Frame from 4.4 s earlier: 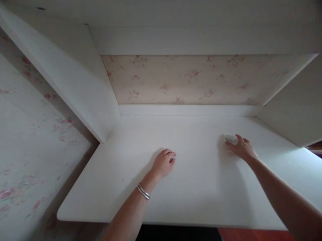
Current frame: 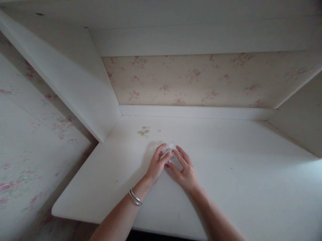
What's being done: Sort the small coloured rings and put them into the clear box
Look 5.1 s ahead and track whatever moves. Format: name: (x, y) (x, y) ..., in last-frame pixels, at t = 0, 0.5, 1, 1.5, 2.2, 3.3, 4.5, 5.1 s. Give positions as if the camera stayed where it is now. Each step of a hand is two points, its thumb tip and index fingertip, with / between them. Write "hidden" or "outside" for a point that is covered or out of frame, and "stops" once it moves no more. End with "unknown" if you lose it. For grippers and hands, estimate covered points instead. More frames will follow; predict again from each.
clear compartment box: (168, 150) (167, 151) (167, 151) (167, 152) (173, 161) (177, 155) hidden (233, 149)
clear box lid: (173, 155) (174, 158) (174, 159) (173, 159) (174, 161) (177, 155) hidden (233, 148)
left hand: (170, 153)/(167, 145) (170, 152)/(166, 146) (170, 152)/(167, 146) (169, 152)/(166, 146) (171, 156)/(172, 150) (175, 159)/(174, 164) (169, 151)/(174, 157) (175, 157)/(176, 159)
right hand: (171, 164)/(173, 150) (170, 164)/(173, 150) (171, 163)/(173, 151) (171, 162)/(172, 152) (180, 153)/(177, 149) (186, 151)/(183, 148) unknown

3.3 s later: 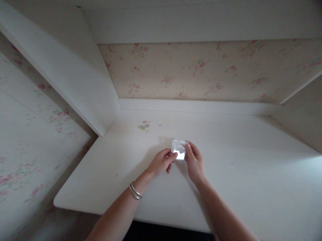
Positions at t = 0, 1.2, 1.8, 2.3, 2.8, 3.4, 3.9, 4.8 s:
clear compartment box: (179, 150) hidden (236, 144) (241, 146) stops
clear box lid: (179, 150) hidden (236, 143) (241, 145) stops
left hand: (177, 153)/(176, 159) (171, 146)/(175, 151) (176, 152)/(177, 154) (150, 135)/(147, 131) (162, 125)/(154, 120) (157, 124)/(154, 122) (158, 126)/(155, 127) (184, 141)/(178, 144)

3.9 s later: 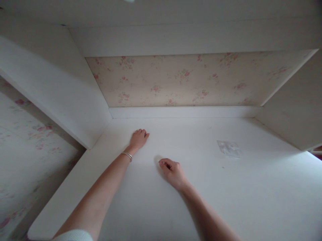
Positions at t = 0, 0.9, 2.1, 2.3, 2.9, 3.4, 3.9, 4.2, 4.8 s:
left hand: (149, 134)/(146, 135) (174, 149)/(169, 152) (180, 163)/(177, 151) (186, 168)/(184, 155) (170, 165)/(173, 164) (168, 156)/(168, 157) (172, 167)/(175, 163) (171, 167)/(173, 161) (167, 163)/(169, 157)
right hand: (161, 163)/(159, 165) (184, 149)/(181, 148) (184, 148)/(181, 148) (185, 148)/(181, 147) (179, 155)/(177, 152) (184, 152)/(181, 150) (183, 152)/(180, 150) (176, 158)/(174, 154) (216, 147)/(222, 142)

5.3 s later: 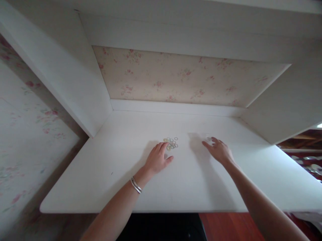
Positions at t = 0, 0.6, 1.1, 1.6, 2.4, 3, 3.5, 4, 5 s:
clear compartment box: (209, 141) (168, 158) (167, 157) (166, 153) (187, 156) (203, 148) (201, 147) stops
clear box lid: (209, 141) (169, 158) (192, 156) (208, 155) (207, 150) (225, 150) (223, 148) stops
left hand: (172, 157)/(170, 143) (173, 167)/(169, 147) (174, 167)/(168, 147) (171, 161)/(165, 144) (191, 166)/(183, 147) (206, 156)/(197, 145) (165, 152)/(165, 153) (159, 154)/(160, 156) (158, 153)/(159, 154)
right hand: (204, 142)/(209, 139) (173, 162)/(171, 153) (198, 152)/(195, 153) (215, 154)/(211, 159) (215, 149)/(213, 151) (232, 151)/(229, 153) (199, 155)/(196, 154) (169, 150)/(167, 150) (168, 157)/(165, 158)

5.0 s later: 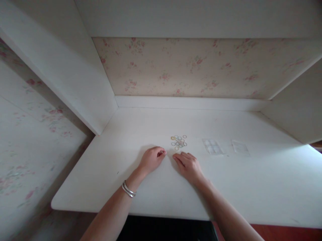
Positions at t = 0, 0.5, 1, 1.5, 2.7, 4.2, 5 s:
left hand: (165, 153)/(166, 154) (174, 152)/(176, 151) (174, 151)/(175, 152) (169, 161)/(171, 163) (163, 158)/(164, 160) (176, 141)/(176, 142) (165, 160)/(167, 161)
right hand: (176, 158)/(173, 158) (185, 150)/(182, 150) (186, 147)/(183, 147) (176, 140)/(174, 139) (171, 160)/(168, 161) (171, 162)/(168, 163) (174, 143)/(173, 142)

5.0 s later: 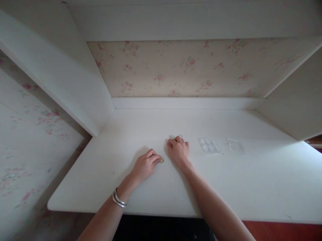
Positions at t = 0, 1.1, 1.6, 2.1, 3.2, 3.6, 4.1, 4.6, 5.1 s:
left hand: (160, 160)/(162, 160) (162, 163)/(163, 163) (153, 157)/(157, 157) (152, 157)/(157, 156) (152, 155)/(156, 151) (152, 155)/(156, 151) (161, 163)/(162, 155) (161, 162)/(164, 157) (161, 162)/(164, 158)
right hand: (169, 143)/(168, 142) (168, 150)/(165, 151) (164, 162)/(161, 163) (162, 163)/(160, 163) (171, 151)/(169, 152) (178, 146)/(176, 145) (178, 146)/(177, 147) (179, 145)/(177, 145) (170, 161)/(166, 162)

